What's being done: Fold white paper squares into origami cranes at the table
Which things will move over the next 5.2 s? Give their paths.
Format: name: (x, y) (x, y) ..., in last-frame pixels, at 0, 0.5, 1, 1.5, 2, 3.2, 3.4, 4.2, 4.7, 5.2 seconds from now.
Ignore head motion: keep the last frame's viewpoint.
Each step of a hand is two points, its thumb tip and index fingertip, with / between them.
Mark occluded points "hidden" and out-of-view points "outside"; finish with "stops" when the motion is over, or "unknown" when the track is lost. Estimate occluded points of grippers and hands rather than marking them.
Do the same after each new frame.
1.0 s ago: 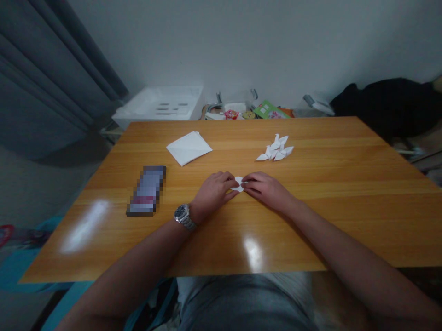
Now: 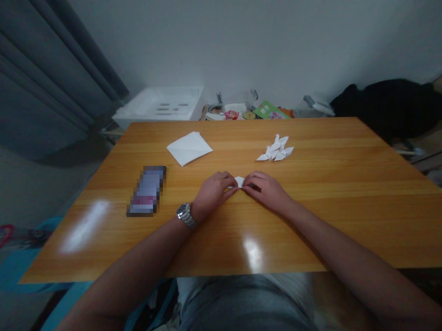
left hand: (238, 189)/(236, 188) (238, 186)/(237, 188) (238, 185)/(237, 187) (237, 184)/(237, 184) (236, 182)/(236, 183) (236, 188)/(239, 180) (235, 188)/(239, 182) (229, 188)/(234, 181) (230, 186)/(234, 181) (231, 183)/(233, 181)
right hand: (244, 187)/(244, 189) (244, 186)/(244, 188) (244, 186)/(244, 188) (244, 186)/(243, 189) (245, 189)/(240, 188) (249, 190)/(240, 180) (250, 189)/(240, 180) (253, 188)/(241, 179) (254, 189)/(244, 181) (251, 187)/(242, 182)

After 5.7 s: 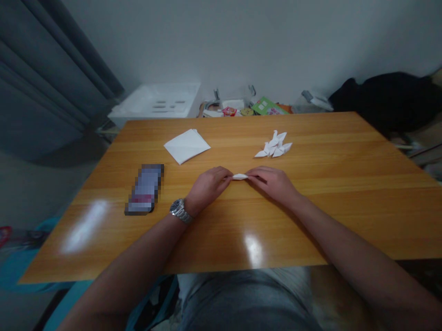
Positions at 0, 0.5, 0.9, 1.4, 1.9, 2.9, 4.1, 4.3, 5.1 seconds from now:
small folded white paper: (240, 177) (240, 180) (242, 180) (242, 181) (241, 179) (244, 185) stops
left hand: (232, 179)/(233, 179) (234, 178)/(233, 178) (239, 182)/(239, 176) (238, 181)/(238, 176) (236, 178)/(236, 175) (238, 186)/(243, 184) (237, 190)/(243, 185) (236, 190)/(243, 186) (241, 184)/(240, 181)

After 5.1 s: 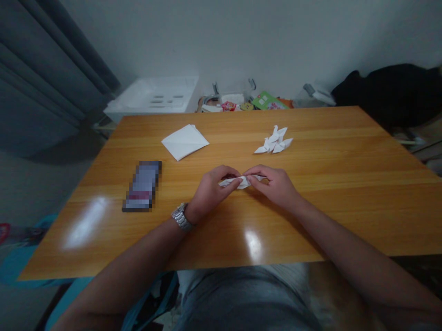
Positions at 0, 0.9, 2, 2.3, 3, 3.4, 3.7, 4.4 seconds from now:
left hand: (241, 181)/(239, 178) (241, 180)/(239, 181) (234, 173)/(233, 176) (234, 173)/(233, 176) (238, 180)/(237, 177) (236, 179)/(234, 179) (236, 179)/(235, 179) (239, 182)/(238, 179)

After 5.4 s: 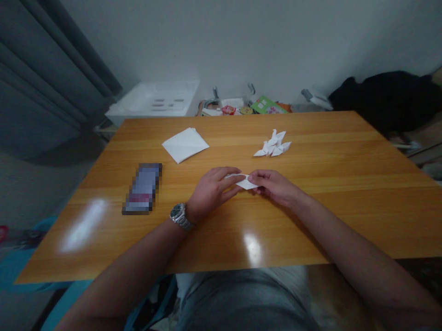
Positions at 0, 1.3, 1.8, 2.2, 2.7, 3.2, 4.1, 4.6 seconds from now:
left hand: (240, 188)/(245, 178) (238, 184)/(239, 179) (241, 189)/(241, 188) (242, 194)/(246, 189) (239, 191)/(243, 185) (236, 187)/(236, 177) stops
right hand: (248, 180)/(250, 183) (245, 180)/(245, 183) (246, 181)/(246, 180) (247, 180)/(244, 180) (247, 178)/(244, 180) (246, 185)/(241, 181) (243, 190)/(242, 193) (246, 185)/(240, 182)

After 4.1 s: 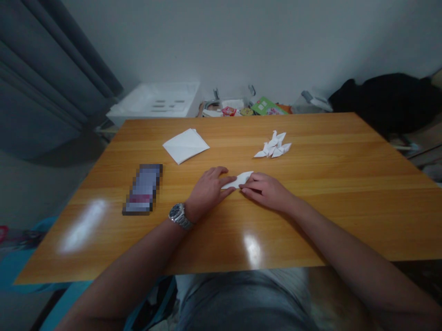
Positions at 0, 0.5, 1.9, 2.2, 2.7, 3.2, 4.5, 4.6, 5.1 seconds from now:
left hand: (234, 188)/(236, 178) (233, 187)/(238, 179) (239, 190)/(240, 180) (240, 188)/(240, 182) (241, 187)/(240, 182) (238, 184)/(237, 184) (236, 180)/(236, 180) stops
right hand: (243, 191)/(242, 194) (246, 186)/(240, 183) (245, 185)/(241, 184) (244, 185)/(241, 187) (244, 185)/(242, 185) (243, 183)/(242, 185) (244, 185)/(240, 185) stops

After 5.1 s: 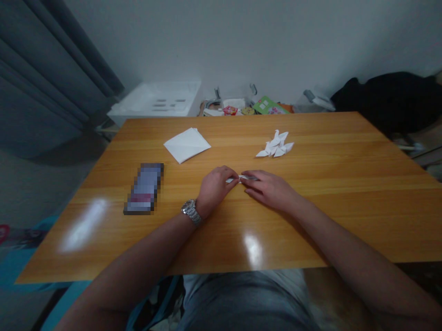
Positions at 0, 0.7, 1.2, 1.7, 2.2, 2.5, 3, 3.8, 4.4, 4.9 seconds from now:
left hand: (239, 180)/(237, 180) (236, 187)/(241, 180) (237, 190)/(240, 180) (232, 188)/(238, 181) (230, 190)/(237, 183) (228, 188)/(234, 183) (227, 188)/(234, 182) (233, 188)/(240, 178) (237, 190)/(242, 180) (240, 189)/(243, 183)
right hand: (248, 190)/(239, 182) (249, 190)/(241, 178) (251, 194)/(243, 178) (253, 196)/(243, 177) (252, 197)/(246, 175) (252, 197)/(246, 175) (252, 198)/(244, 175) (250, 196)/(243, 176) (250, 188)/(242, 179) (249, 188)/(241, 184)

